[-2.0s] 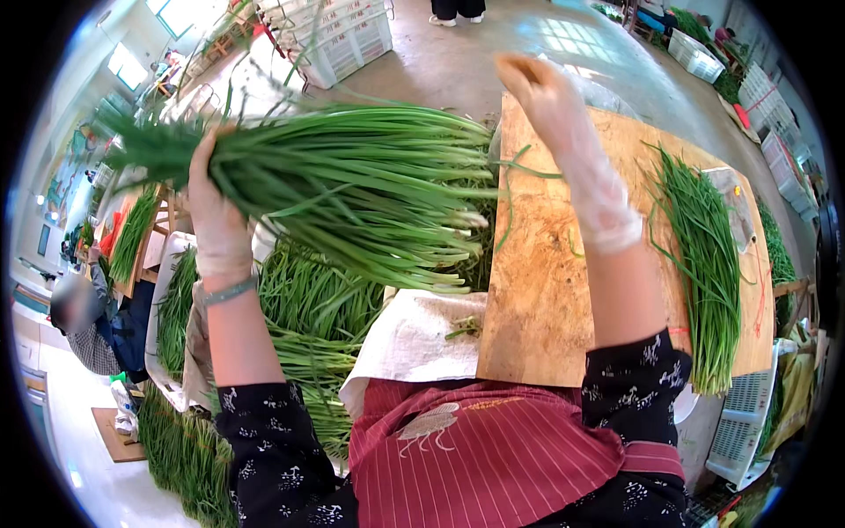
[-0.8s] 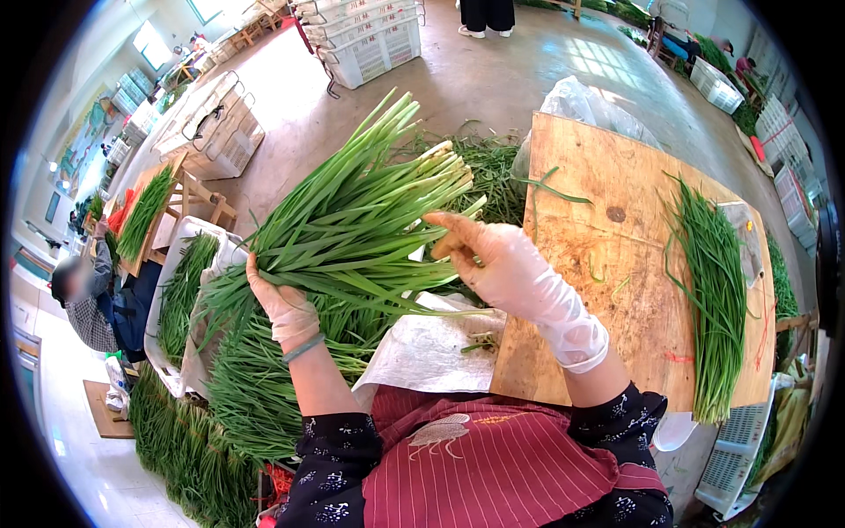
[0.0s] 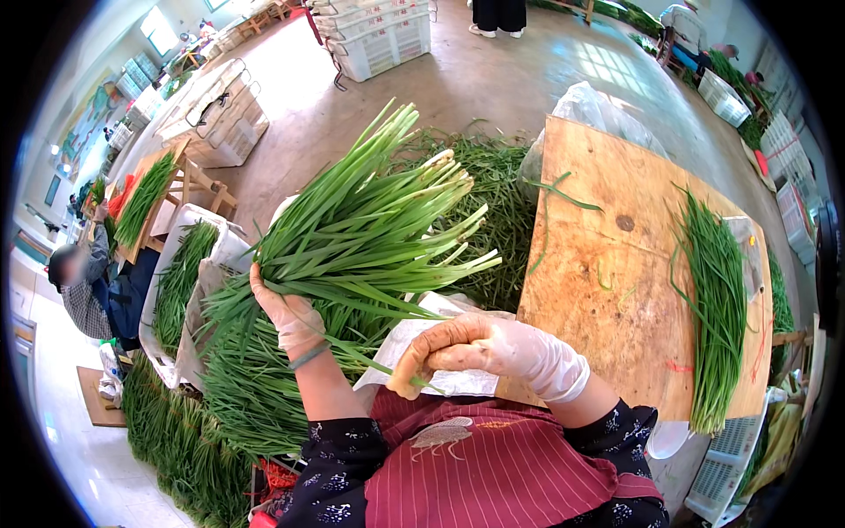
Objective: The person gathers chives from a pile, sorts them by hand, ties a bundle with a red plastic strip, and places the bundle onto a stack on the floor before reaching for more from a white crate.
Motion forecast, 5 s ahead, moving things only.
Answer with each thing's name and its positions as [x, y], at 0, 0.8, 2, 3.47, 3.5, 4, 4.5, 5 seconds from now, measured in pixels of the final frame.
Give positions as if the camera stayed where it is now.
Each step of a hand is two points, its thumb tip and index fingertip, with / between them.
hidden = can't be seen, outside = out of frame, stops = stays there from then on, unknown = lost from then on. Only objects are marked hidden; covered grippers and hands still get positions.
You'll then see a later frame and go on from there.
bunch of green chives: [354, 235] [341, 238] [348, 261] [526, 290] [525, 293] [507, 301] [600, 265] [610, 271]
left hand: [251, 266]/[269, 247] [254, 272]/[271, 252] [249, 291]/[263, 267] [456, 228]/[472, 227] [454, 230]/[470, 229] [440, 236]/[455, 238] [602, 185]/[607, 193] [544, 291]/[528, 262]
right hand: [432, 370]/[401, 376] [391, 251]/[387, 240] [563, 177]/[590, 138] [685, 313]/[683, 303] [677, 311]/[674, 303] [630, 210]/[624, 203] [627, 349]/[623, 313] [660, 337]/[666, 322]

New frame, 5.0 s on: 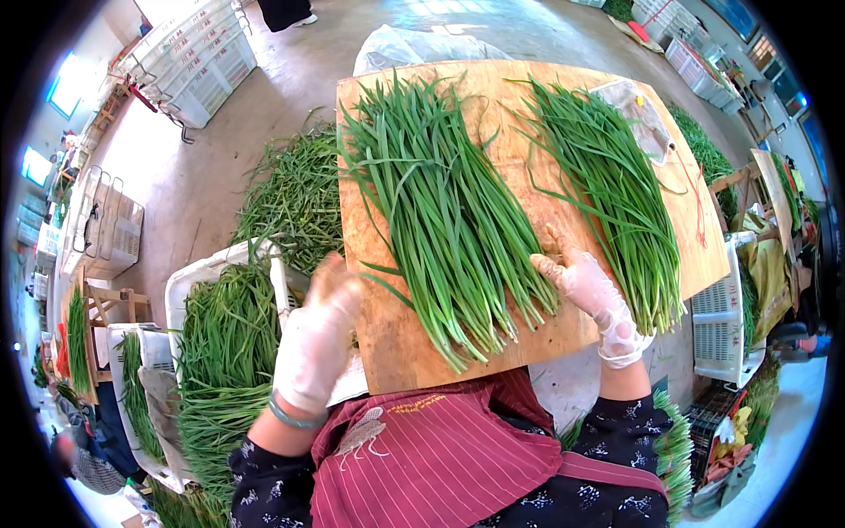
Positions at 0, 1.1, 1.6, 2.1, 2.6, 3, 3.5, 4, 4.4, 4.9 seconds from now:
bunch of green chives: [442, 211] [433, 192] [416, 234] [443, 241] [444, 243] [443, 228] [431, 230] [386, 65] [377, 71] [481, 199]
left hand: [349, 282]/[337, 253] [491, 292]/[514, 277] [465, 284]/[497, 274] [456, 282]/[496, 277] [466, 288]/[496, 288] [471, 278]/[495, 272] [432, 249]/[449, 231] [480, 210]/[457, 157] [464, 175]/[452, 135] [487, 203]/[521, 196]
right hand: [534, 259]/[547, 232] [519, 300]/[530, 227] [502, 351]/[510, 277] [504, 363]/[489, 358] [498, 358]/[479, 359] [473, 369]/[501, 291] [498, 361]/[508, 283] [429, 262]/[476, 179] [462, 251]/[485, 188] [528, 312]/[560, 240]

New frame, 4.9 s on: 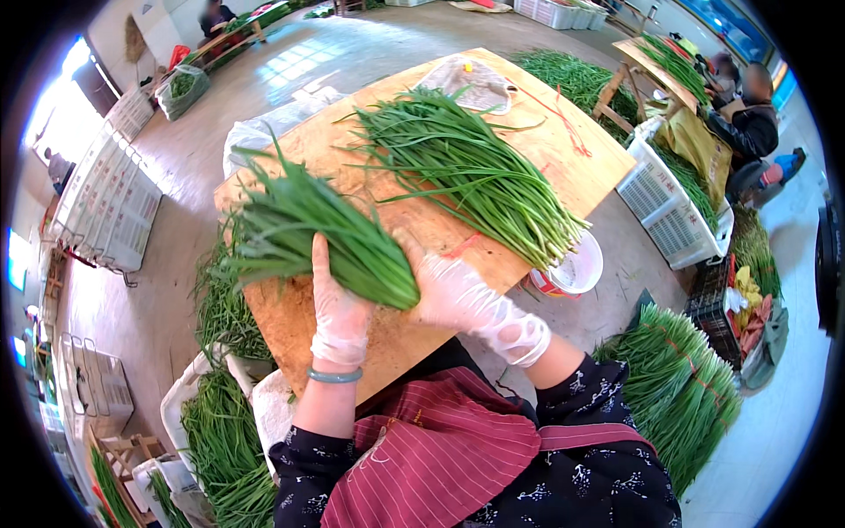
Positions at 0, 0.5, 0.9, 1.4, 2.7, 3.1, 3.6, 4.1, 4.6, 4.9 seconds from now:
bunch of green chives: [330, 235] [473, 157] [463, 161] [460, 166] stops
red plastic strip: [462, 246] [462, 246] [462, 246] [462, 246] hidden [474, 202] [461, 194] [445, 197] stops
left hand: [318, 238]/[349, 218] [478, 133]/[499, 133] [493, 152]/[502, 153] [428, 173]/[424, 187] [445, 143]/[451, 140] [477, 209]/[469, 201] [463, 199]/[466, 197] stops
right hand: [405, 307]/[405, 234] [537, 222]/[537, 162] [521, 232]/[543, 154] [520, 219]/[523, 173] [474, 211]/[471, 207] [486, 198]/[485, 194] [542, 146]/[531, 138] [546, 175]/[545, 168] [534, 176]/[526, 173] [529, 180]/[523, 178]

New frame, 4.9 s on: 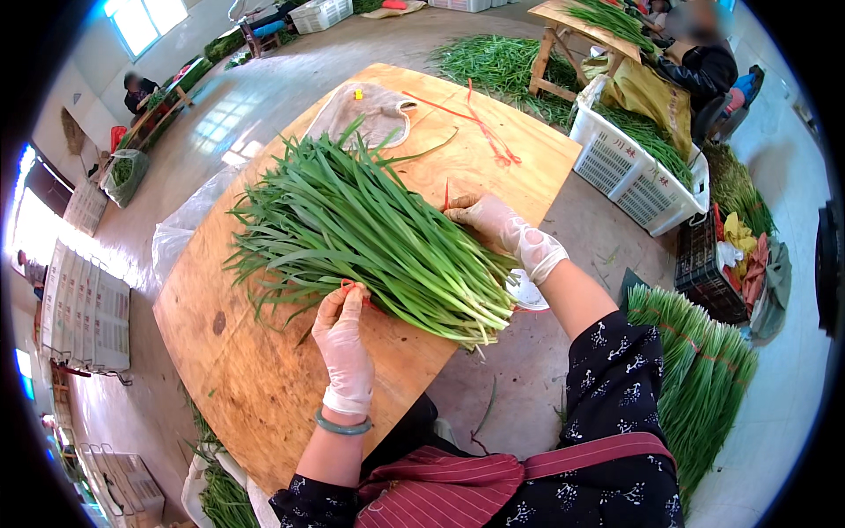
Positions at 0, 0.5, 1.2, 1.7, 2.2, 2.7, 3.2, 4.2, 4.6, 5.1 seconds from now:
bunch of green chives: [374, 238] [356, 258] [300, 309] [292, 322] [287, 310] [291, 310] [285, 315] [284, 319] stops
red plastic strip: [350, 284] [325, 302] [282, 390] [269, 403] [249, 371] [253, 369] [258, 373] [287, 383] [290, 387] [280, 378]
left hand: [353, 294]/[353, 288] [329, 312]/[331, 308] [268, 369]/[264, 370] [254, 370]/[260, 370] [257, 368]/[259, 372] [263, 364]/[264, 367] [263, 376]/[260, 375] [260, 382]/[263, 381] [268, 384]/[266, 386] [251, 381]/[253, 381]
right hand: [447, 216]/[442, 214] [424, 232]/[429, 235] [299, 393]/[288, 389] [292, 396]/[282, 391] [263, 369]/[252, 367] [276, 363]/[270, 361] [275, 369]/[271, 368] [289, 333]/[285, 330] [280, 249]/[281, 254] [227, 298]/[230, 285]

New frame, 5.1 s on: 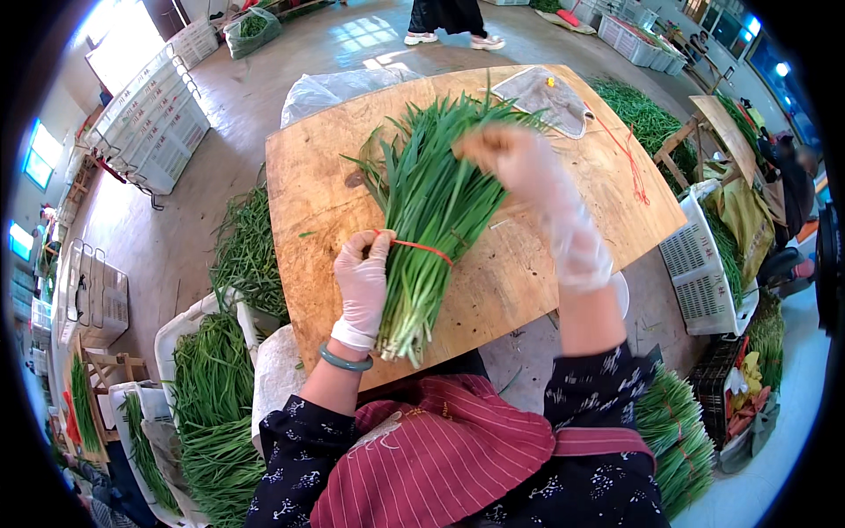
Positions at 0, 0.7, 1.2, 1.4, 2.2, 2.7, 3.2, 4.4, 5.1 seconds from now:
bunch of green chives: [436, 209] [431, 200] [439, 190] [440, 192] [456, 210] [338, 172] [321, 278] [332, 283] [330, 283]
red plastic strip: [420, 247] [405, 241] [394, 239] [389, 238] [454, 247] [383, 242] [406, 263] [398, 278] [395, 276]
left hand: [386, 235]/[386, 236] [363, 231]/[368, 231] [368, 230]/[371, 230] [375, 233]/[375, 235] [419, 251]/[397, 215] [421, 284]/[386, 243] [395, 296]/[382, 228] [369, 292]/[368, 275] [248, 296]/[242, 295]
right hand: [464, 148]/[462, 141] [516, 227]/[513, 225] [273, 143]/[251, 110] [359, 179]/[350, 160] [487, 244]/[478, 250] [385, 220]/[395, 219] [396, 288]/[402, 281] [382, 265]/[390, 267] [379, 260]/[388, 258]

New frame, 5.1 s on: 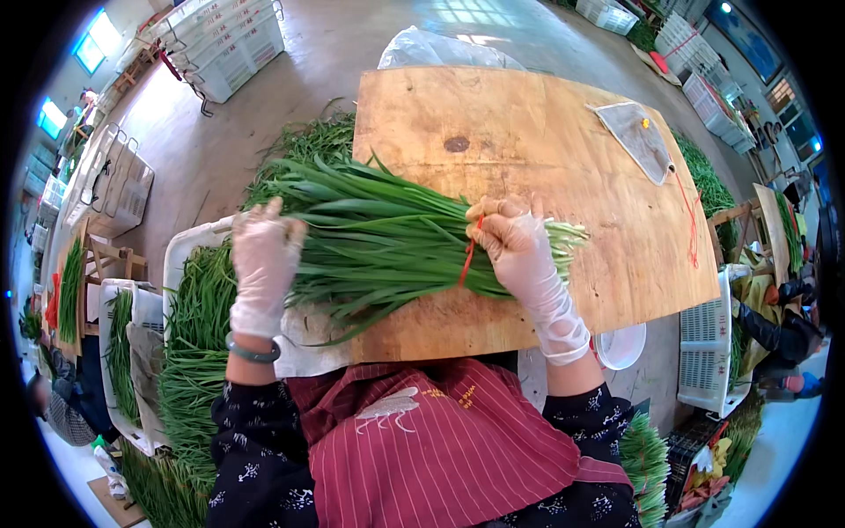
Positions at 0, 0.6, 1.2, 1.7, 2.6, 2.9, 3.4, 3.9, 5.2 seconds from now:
bunch of green chives: [403, 240] [398, 239] [397, 238] [401, 238] [393, 233] [393, 233] [393, 233] [393, 233] [384, 231]
red plastic strip: [470, 253] [470, 252] [478, 246] [472, 247] [466, 244] [466, 244] [466, 244] [466, 244] [478, 229]
left hand: [307, 228]/[299, 225] [459, 279]/[453, 252] [475, 270]/[473, 213] [473, 265]/[474, 221] [462, 268]/[465, 207] [464, 268]/[464, 206] [459, 271]/[464, 209] [460, 271]/[465, 208] [460, 271]/[478, 259]
right hand: [474, 233]/[484, 235] [475, 229]/[479, 232] [475, 234]/[483, 231] [478, 227]/[485, 224] [558, 166]/[555, 156] [542, 196]/[546, 192] [543, 204]/[547, 201] [555, 190]/[555, 188] [447, 209]/[450, 169]

